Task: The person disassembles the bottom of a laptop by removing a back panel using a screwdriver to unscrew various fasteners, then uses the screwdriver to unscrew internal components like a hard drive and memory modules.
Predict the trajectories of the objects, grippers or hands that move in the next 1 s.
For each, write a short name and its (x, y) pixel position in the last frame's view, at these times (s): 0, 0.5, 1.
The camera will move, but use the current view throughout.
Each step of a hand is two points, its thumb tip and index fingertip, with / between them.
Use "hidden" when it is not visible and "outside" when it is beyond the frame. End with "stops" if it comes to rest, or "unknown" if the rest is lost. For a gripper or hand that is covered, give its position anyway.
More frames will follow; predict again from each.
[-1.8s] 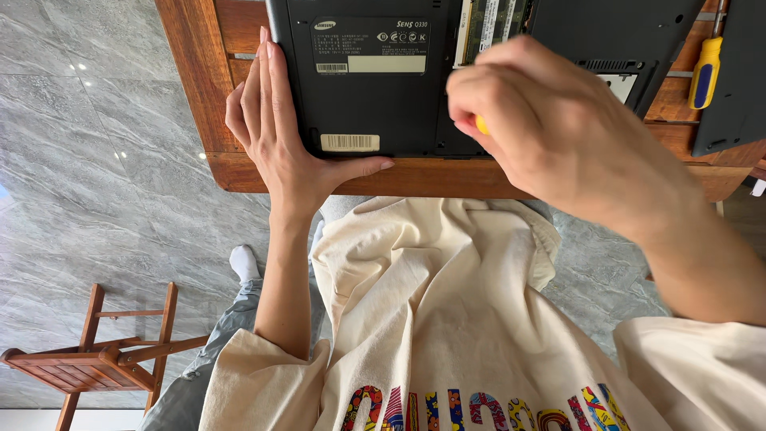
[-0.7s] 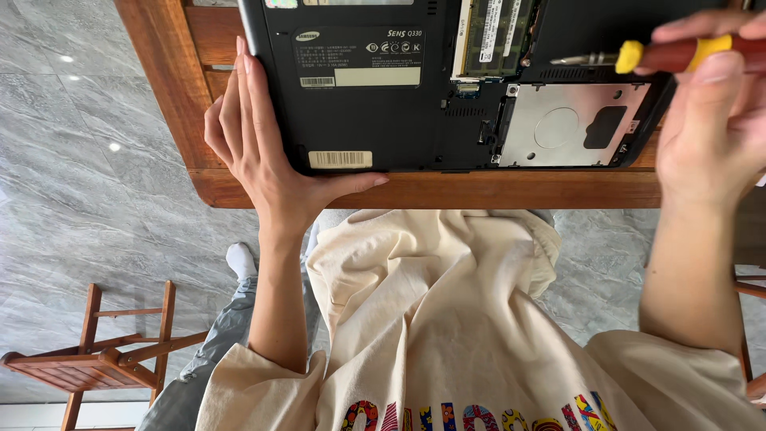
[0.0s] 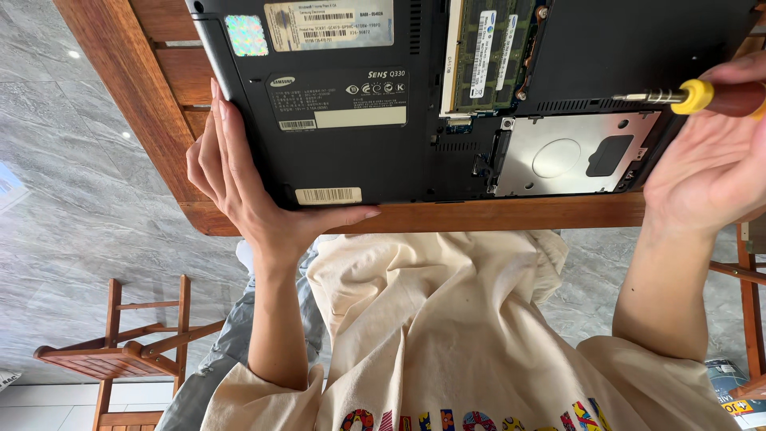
red and yellow screwdriver: (722, 98) (588, 176) (511, 167)
right hand: (764, 117)/(716, 83) (644, 188)/(653, 192) (523, 177)/(554, 169)

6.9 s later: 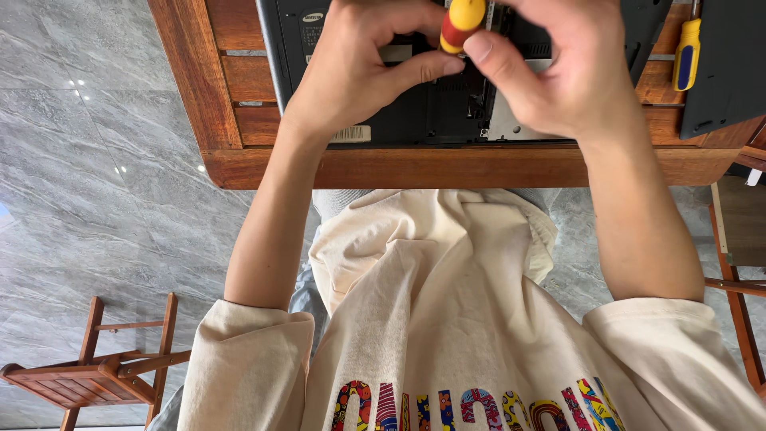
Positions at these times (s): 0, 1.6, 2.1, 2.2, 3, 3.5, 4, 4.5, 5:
red and yellow screwdriver: (458, 26) (476, 4) (492, 9) (509, 3) outside outside outside outside (732, 11)
left hand: (464, 65)/(455, 47) (465, 36)/(465, 21) (470, 64)/(472, 9) (475, 78)/(475, 13) (446, 17)/(444, 5) outside outside outside (488, 149)/(497, 53)
right hand: (471, 39)/(457, 24) outside/(471, 1) outside unknown

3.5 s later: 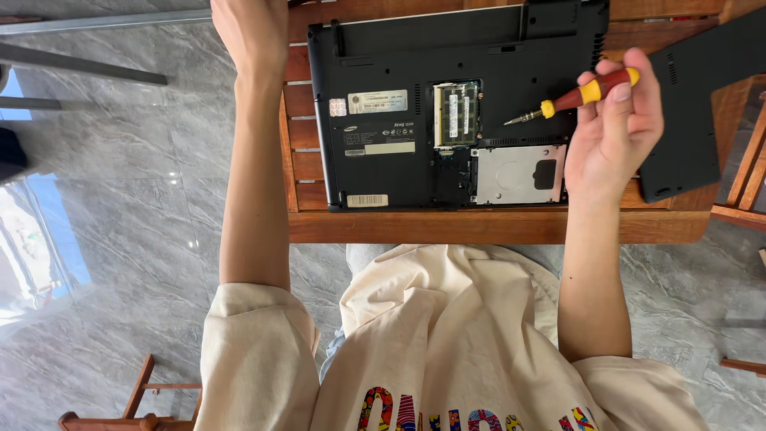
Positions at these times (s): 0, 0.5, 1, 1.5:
red and yellow screwdriver: (570, 99) (571, 102) (583, 101) (628, 114)
left hand: outside/(266, 34) outside/(258, 11) (427, 110)/(421, 74) (475, 212)/(468, 146)
right hand: (619, 89)/(624, 59) (620, 92)/(621, 62) (640, 98)/(623, 85) (685, 126)/(653, 104)

